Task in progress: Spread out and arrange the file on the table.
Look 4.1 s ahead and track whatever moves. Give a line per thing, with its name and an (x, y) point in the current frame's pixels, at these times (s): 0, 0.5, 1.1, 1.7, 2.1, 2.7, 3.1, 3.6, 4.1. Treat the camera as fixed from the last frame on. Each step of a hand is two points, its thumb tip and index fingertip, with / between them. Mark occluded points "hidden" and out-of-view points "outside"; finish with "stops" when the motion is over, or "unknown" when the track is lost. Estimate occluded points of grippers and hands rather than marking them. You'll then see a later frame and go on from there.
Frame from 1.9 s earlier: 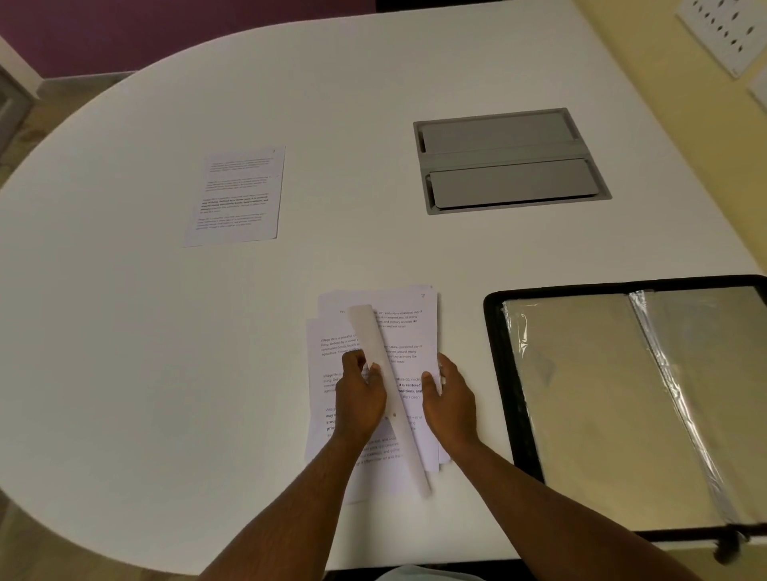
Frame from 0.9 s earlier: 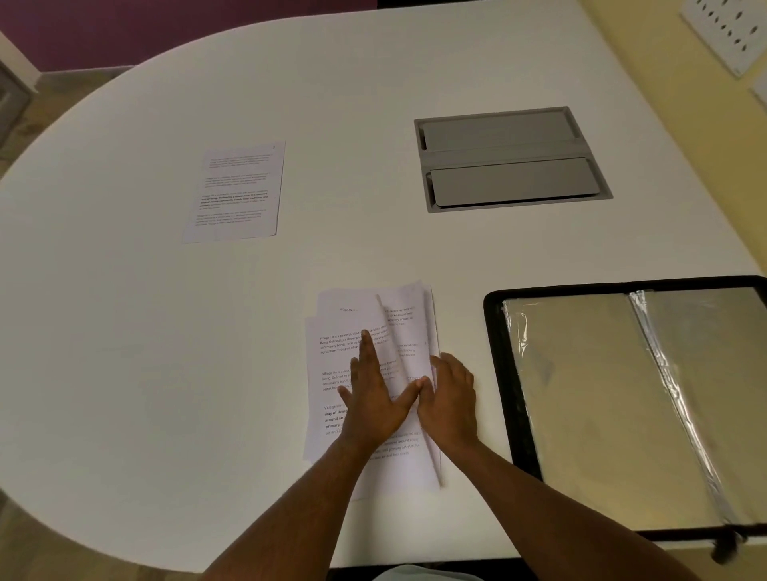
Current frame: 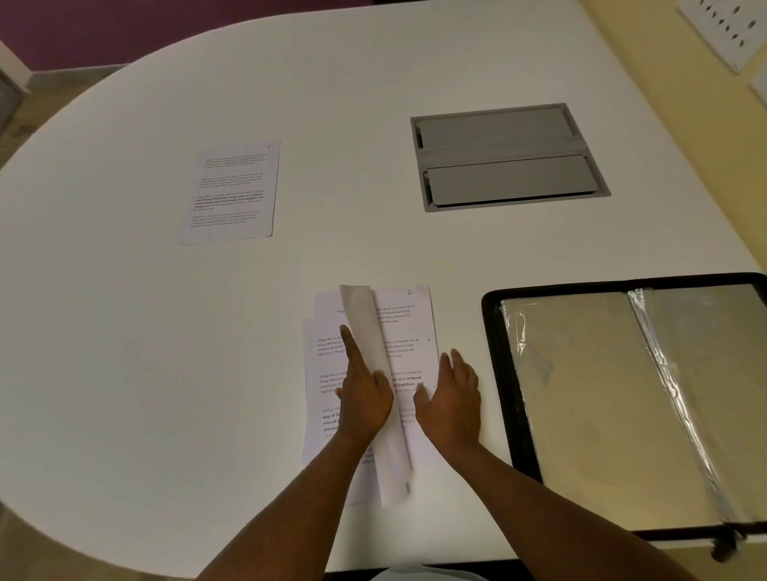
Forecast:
stack of printed sheets: (357, 395) (356, 395) (357, 396) (374, 399) (389, 400) stops
printed sheet numbered 2: (409, 353) (409, 353) (408, 358) (428, 344) (478, 247) (386, 175) (343, 171) (333, 186) (328, 183)
left hand: (386, 365)/(346, 326) (382, 368)/(369, 330) (385, 368)/(373, 336) (407, 370)/(383, 346) (413, 373)/(398, 375) (316, 225)/(310, 215) (293, 208)/(291, 191) (291, 212)/(291, 201) (302, 216)/(290, 212)
right hand: (417, 383)/(441, 354) (406, 396)/(425, 368) (415, 384)/(432, 375) (462, 333)/(466, 340) (540, 243)/(547, 250) (437, 184)/(441, 185) (381, 176)/(388, 173) (363, 187)/(374, 181) (339, 210)/(353, 188)

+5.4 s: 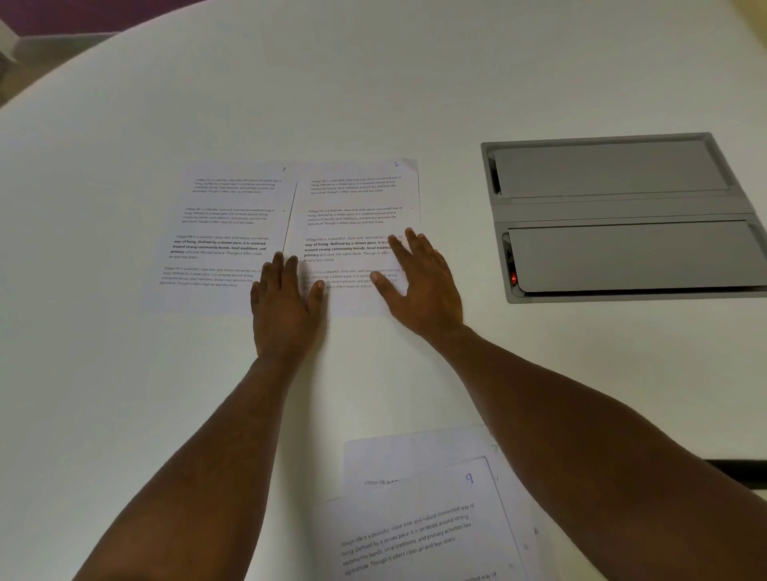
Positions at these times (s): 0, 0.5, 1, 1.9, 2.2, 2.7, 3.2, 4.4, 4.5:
stack of printed sheets: (425, 533) (425, 533) (425, 533) (394, 534) (445, 530) (435, 522) stops
printed sheet numbered 3: hidden hidden hidden outside outside outside (675, 307) (498, 229) (499, 228)
left hand: (318, 284)/(291, 261) (384, 482)/(373, 439) outside outside/(439, 541) outside/(477, 578) outside/(459, 576) (489, 372)/(480, 357) (441, 287)/(436, 266) (441, 288)/(436, 267)
right hand: (376, 273)/(396, 237) (534, 462)/(522, 435) outside outside outside outside outside (547, 233)/(565, 230) (548, 229)/(569, 230)

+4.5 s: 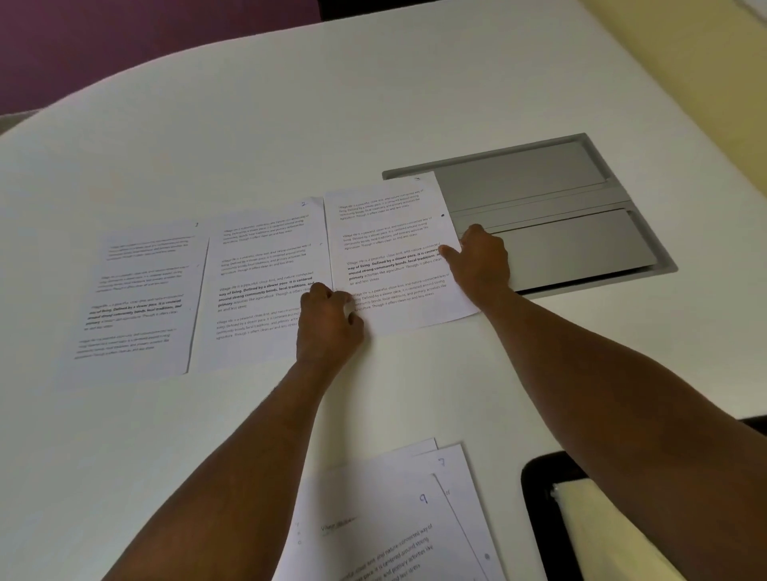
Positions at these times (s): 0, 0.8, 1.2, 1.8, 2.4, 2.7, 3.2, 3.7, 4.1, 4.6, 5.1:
stack of printed sheets: (389, 537) (389, 537) (389, 537) (379, 552) (372, 564) (373, 553) (373, 552) (373, 552) (376, 548) (325, 528) (350, 535)
left hand: (351, 316)/(346, 297) (390, 541)/(383, 495) outside outside outside outside outside outside outside outside outside
right hand: (443, 245)/(465, 241) (469, 512)/(476, 479) outside outside outside outside outside outside outside outside (707, 569)/outside

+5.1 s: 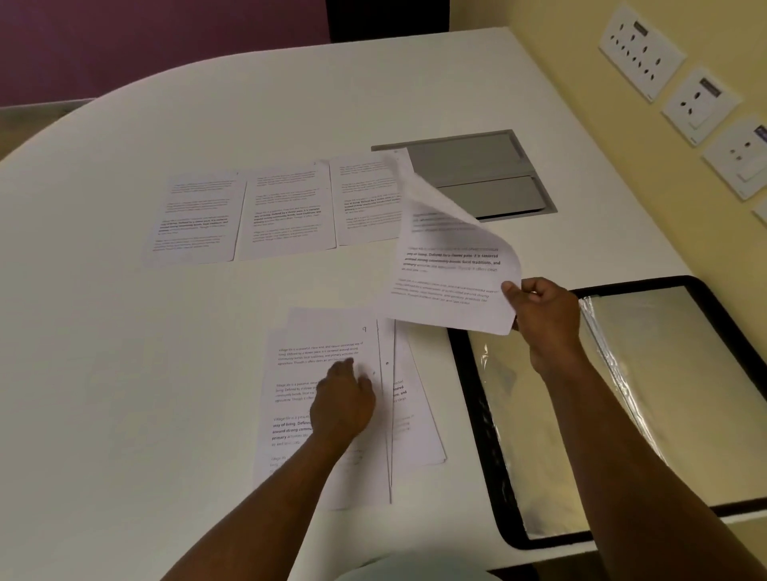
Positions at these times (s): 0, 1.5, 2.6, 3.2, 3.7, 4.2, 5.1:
stack of printed sheets: (336, 407) (322, 432) (322, 432) (350, 413) (293, 433) (270, 434) (270, 434)
printed sheet numbered 4: (449, 258) (464, 172) (460, 181) stops
printed sheet numbered 5: (415, 401) (415, 401) (415, 401) (415, 401) (415, 401) (415, 401) (376, 390)
left hand: (366, 370)/(349, 355) (431, 209)/(426, 204) (318, 411)/(291, 393) (298, 424)/(275, 415) (220, 440)/(220, 447) (342, 427)/(331, 401) (353, 406)/(349, 392)
right hand: (504, 283)/(509, 292) (500, 181)/(505, 188) (406, 395)/(407, 391) (380, 411)/(385, 394) (391, 402)/(408, 382) (402, 411)/(415, 394) (416, 380)/(422, 389)

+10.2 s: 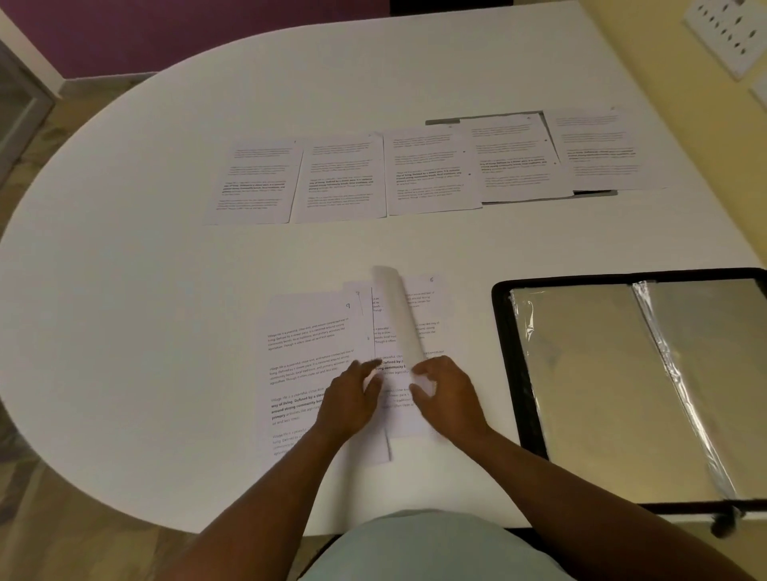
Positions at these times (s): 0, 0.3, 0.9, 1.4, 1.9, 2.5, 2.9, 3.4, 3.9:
printed sheet numbered 6: (429, 333) (429, 333) (432, 353) (438, 345) (483, 306) (507, 313) (565, 243) (509, 246) (403, 260)
printed sheet numbered 8: (398, 341) (389, 350) (393, 352) (400, 353) (439, 321) (433, 325) (458, 330) stops
left hand: (381, 374)/(378, 356) (387, 358)/(378, 365) (394, 360)/(377, 362) (411, 374)/(376, 360) (415, 387)/(384, 361) (405, 393)/(387, 354) (406, 394)/(388, 354) (411, 285)/(424, 292) (335, 300)/(340, 294)
right hand: (411, 384)/(415, 367) (399, 391)/(397, 382) (441, 369)/(452, 375) (449, 363)/(460, 377) (500, 327)/(509, 341) (529, 320)/(550, 332) (627, 225)/(631, 235) (562, 265)/(561, 271) (447, 271)/(453, 282)

